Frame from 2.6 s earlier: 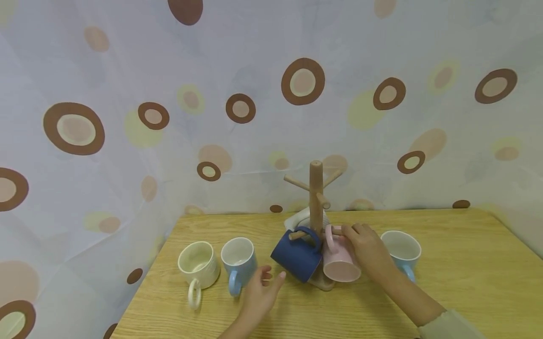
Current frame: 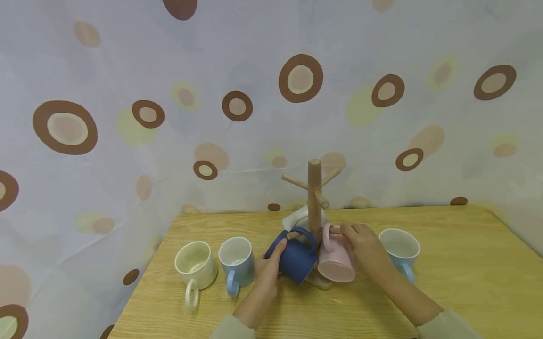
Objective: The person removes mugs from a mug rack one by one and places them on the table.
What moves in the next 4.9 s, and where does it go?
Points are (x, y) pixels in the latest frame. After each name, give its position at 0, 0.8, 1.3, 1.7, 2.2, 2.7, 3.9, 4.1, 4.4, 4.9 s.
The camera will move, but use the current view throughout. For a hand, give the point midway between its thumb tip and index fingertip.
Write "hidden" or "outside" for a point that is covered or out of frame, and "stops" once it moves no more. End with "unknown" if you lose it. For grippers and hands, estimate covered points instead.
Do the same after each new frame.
navy blue mug: (294, 257) (284, 259) (283, 269) (285, 270) (291, 273) (293, 275) (326, 273) (341, 270) (364, 262) (405, 247)
left hand: (284, 243) (277, 242) (280, 251) (285, 252) (294, 256) (298, 260) (297, 239) (297, 235) (301, 229) (303, 233)
right hand: (345, 231) (346, 232) (345, 228) (335, 242) (314, 268) (317, 280) (354, 288) (370, 285) (394, 280) (435, 267)

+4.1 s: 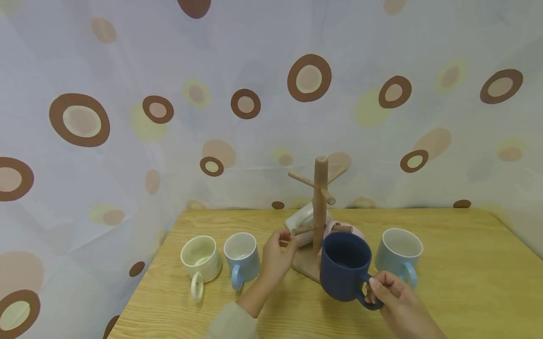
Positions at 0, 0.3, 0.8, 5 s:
navy blue mug: (345, 266) (368, 259) (409, 245) hidden
right hand: (374, 282) (398, 277) (439, 265) unknown

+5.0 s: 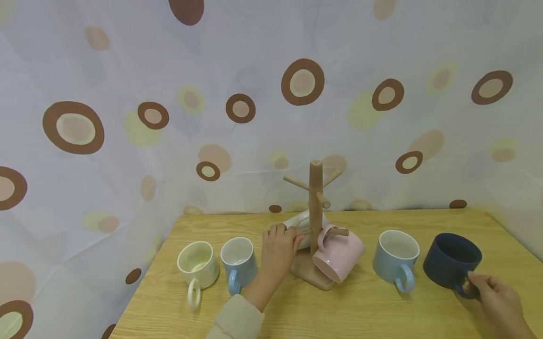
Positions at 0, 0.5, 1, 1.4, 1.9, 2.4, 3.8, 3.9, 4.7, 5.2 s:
pink mug: (339, 255) (339, 255) (339, 255) (339, 255) (339, 255) (339, 255) (340, 256) (341, 256) (353, 257) (357, 267)

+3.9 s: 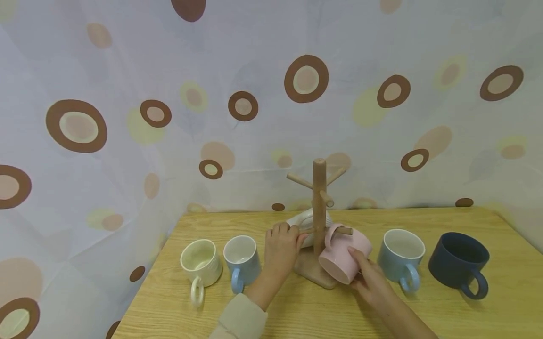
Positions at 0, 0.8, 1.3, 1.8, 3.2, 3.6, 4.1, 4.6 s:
pink mug: (344, 255) (357, 257) (361, 267) (351, 275) (337, 278) (335, 280) (329, 282) (316, 284)
left hand: (306, 234) (306, 234) (306, 233) (310, 236) (330, 269) (331, 278) (328, 287) (315, 291)
right hand: (352, 246) (363, 248) (369, 257) (360, 263) (347, 265) (345, 267) (338, 270) (341, 255)

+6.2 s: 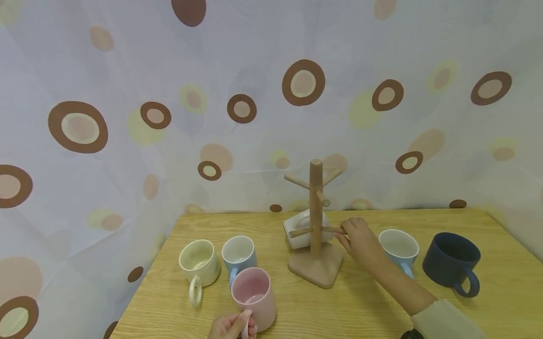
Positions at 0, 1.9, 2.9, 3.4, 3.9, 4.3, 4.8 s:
pink mug: (254, 299) hidden hidden (267, 316) stops

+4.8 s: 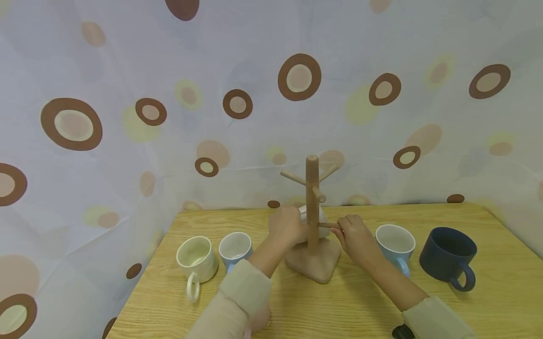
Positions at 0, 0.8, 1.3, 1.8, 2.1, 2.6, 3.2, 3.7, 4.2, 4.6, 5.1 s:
wooden mug rack: (312, 218) (314, 218) (317, 218) (319, 218) (321, 217) (323, 218) stops
left hand: (309, 221) (302, 224) (308, 226) (317, 229) (318, 231) (323, 232) (329, 235) (334, 238) (335, 235) (334, 206) (314, 190)
right hand: (339, 229) (339, 226) (343, 224) (345, 222) (346, 221) (347, 217) (346, 216) (347, 215) (348, 211) (368, 195) (360, 188)

